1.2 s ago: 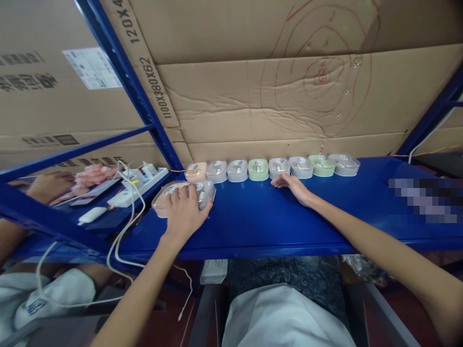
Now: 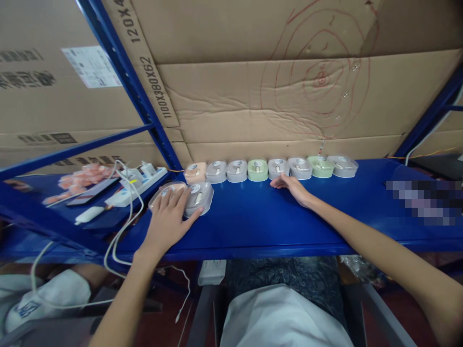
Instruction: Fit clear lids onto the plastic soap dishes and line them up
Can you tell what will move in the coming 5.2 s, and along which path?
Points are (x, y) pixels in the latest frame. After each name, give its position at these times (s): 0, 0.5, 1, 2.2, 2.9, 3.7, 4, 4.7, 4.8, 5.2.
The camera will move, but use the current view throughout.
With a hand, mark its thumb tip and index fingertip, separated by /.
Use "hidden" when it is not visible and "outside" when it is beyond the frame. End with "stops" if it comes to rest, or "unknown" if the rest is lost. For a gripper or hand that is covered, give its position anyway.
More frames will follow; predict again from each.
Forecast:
grey soap dish tray: (342, 168) (342, 168) (342, 168) (346, 172) (320, 181) (275, 197) stops
clear lid with round sticker: (342, 162) (342, 162) (342, 162) (346, 167) (320, 176) (275, 192) (275, 192) (274, 193) (275, 190) (303, 172)
left hand: (199, 209)/(190, 189) (196, 211)/(188, 191) (198, 209)/(190, 189) (203, 209)/(187, 185) (261, 210)/(259, 170) (279, 211)/(282, 181) (278, 210)/(276, 177) (275, 211)/(277, 177) (275, 212)/(275, 175) (273, 214)/(273, 179)
right hand: (280, 169)/(272, 187) (280, 169)/(272, 186) (279, 168)/(273, 183) (335, 170)/(354, 162) unknown

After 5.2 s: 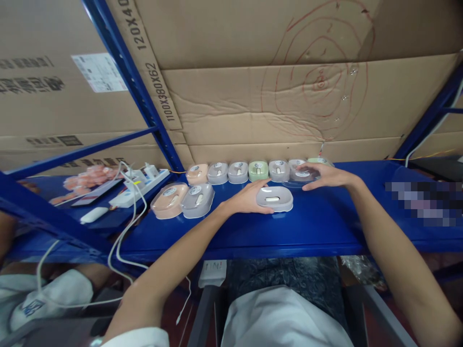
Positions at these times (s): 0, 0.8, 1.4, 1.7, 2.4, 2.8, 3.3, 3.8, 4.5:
grey soap dish tray: (275, 199) (275, 199) (276, 199) (276, 199) (270, 174) (254, 167) stops
clear lid with round sticker: (304, 173) (303, 187) (304, 187) (304, 187) (303, 186) (303, 186) (308, 187) (308, 187) hidden
left hand: (274, 214)/(274, 180) (272, 215)/(275, 193) (273, 215)/(274, 193) (274, 215)/(275, 192) (269, 182)/(267, 174) (246, 159)/(256, 165) (246, 159)/(257, 170) (243, 159)/(255, 171) (242, 160)/(253, 166)
right hand: (302, 189)/(294, 172) (306, 199)/(294, 181) (304, 199)/(293, 182) (303, 199)/(293, 181) (301, 197)/(293, 182) (301, 197)/(293, 181) (293, 191)/(288, 173) (279, 217)/(266, 187) (279, 205)/(270, 175)

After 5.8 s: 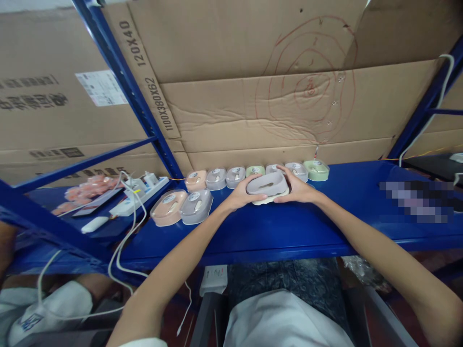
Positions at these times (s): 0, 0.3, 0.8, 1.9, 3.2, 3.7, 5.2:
clear lid with round sticker: hidden hidden hidden hidden hidden (301, 187) (287, 178)
left hand: (268, 198)/(264, 175) (270, 207)/(266, 178) (270, 210)/(269, 179) (263, 194)/(265, 187) (260, 189)/(263, 183) (258, 189)/(262, 184) (253, 178)/(264, 181)
right hand: (274, 202)/(274, 165) (274, 203)/(273, 167) (274, 179)/(274, 175) (272, 190)/(271, 180) (273, 179)/(274, 180) (289, 192)/(289, 182) (279, 187)/(274, 170)

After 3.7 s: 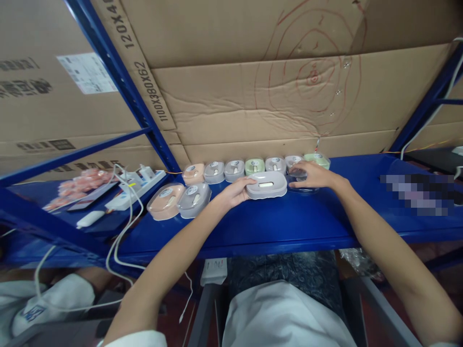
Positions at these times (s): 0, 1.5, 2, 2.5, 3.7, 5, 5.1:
clear lid with round sticker: (301, 180) (286, 171) (272, 185) (271, 186) (269, 184) stops
left hand: (257, 183)/(261, 177) (252, 171)/(263, 174) (256, 173)/(267, 177) (257, 173)/(266, 178) (264, 180)/(268, 177) stops
right hand: (289, 186)/(288, 176) (279, 181)/(274, 163) (268, 198)/(258, 178) (267, 200)/(257, 180) (268, 185)/(264, 169) (272, 171)/(271, 174) (273, 171)/(271, 174)

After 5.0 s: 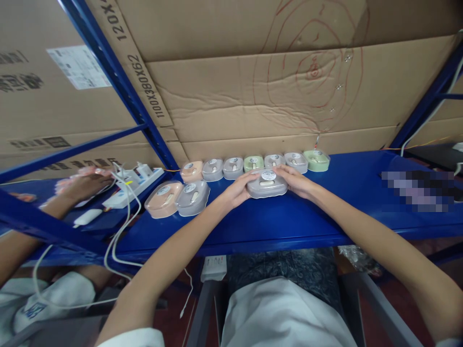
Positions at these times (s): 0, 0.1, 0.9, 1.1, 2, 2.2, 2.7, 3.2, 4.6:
grey soap dish tray: (267, 185) (267, 185) (269, 191) (268, 194) (220, 190) stops
clear lid with round sticker: (267, 178) (267, 178) (268, 185) (267, 190) (220, 184) (220, 184) stops
green soap dish: (316, 161) (316, 161) (316, 161) (316, 161) (316, 161) (316, 161) (316, 161) (316, 161) (313, 146)
clear lid with round sticker: (316, 155) (316, 155) (316, 155) (316, 155) (316, 155) (316, 155) (316, 155) (316, 155) (319, 142)
left hand: (261, 175)/(264, 170) (260, 175)/(264, 169) (272, 203)/(272, 177) (270, 207)/(271, 184) (237, 191)/(233, 180) (235, 191)/(233, 177) (232, 191)/(229, 175) (232, 190)/(230, 177) (272, 179)/(268, 161)
right hand: (271, 168)/(270, 171) (272, 168)/(270, 171) (269, 175)/(266, 180) (268, 176)/(265, 183) (267, 176)/(266, 184) (267, 176)/(266, 184) (267, 177)/(266, 185) (270, 175)/(271, 181) (315, 146)/(322, 138)

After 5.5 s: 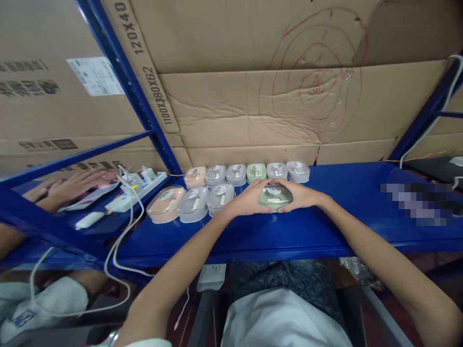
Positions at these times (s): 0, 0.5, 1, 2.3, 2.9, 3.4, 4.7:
clear lid with round sticker: (275, 193) (275, 194) (275, 194) (316, 185) (313, 188) hidden (316, 190)
left hand: (273, 211)/(278, 181) (274, 214)/(278, 182) (275, 214)/(276, 183) (275, 216)/(275, 180) (275, 216)/(275, 181) (274, 219)/(277, 185) (270, 217)/(274, 196)
right hand: (279, 213)/(267, 186) (277, 213)/(268, 187) (276, 213)/(267, 187) (322, 198)/(308, 181) (321, 201)/(308, 182) (289, 193)/(280, 171) (275, 216)/(265, 188)

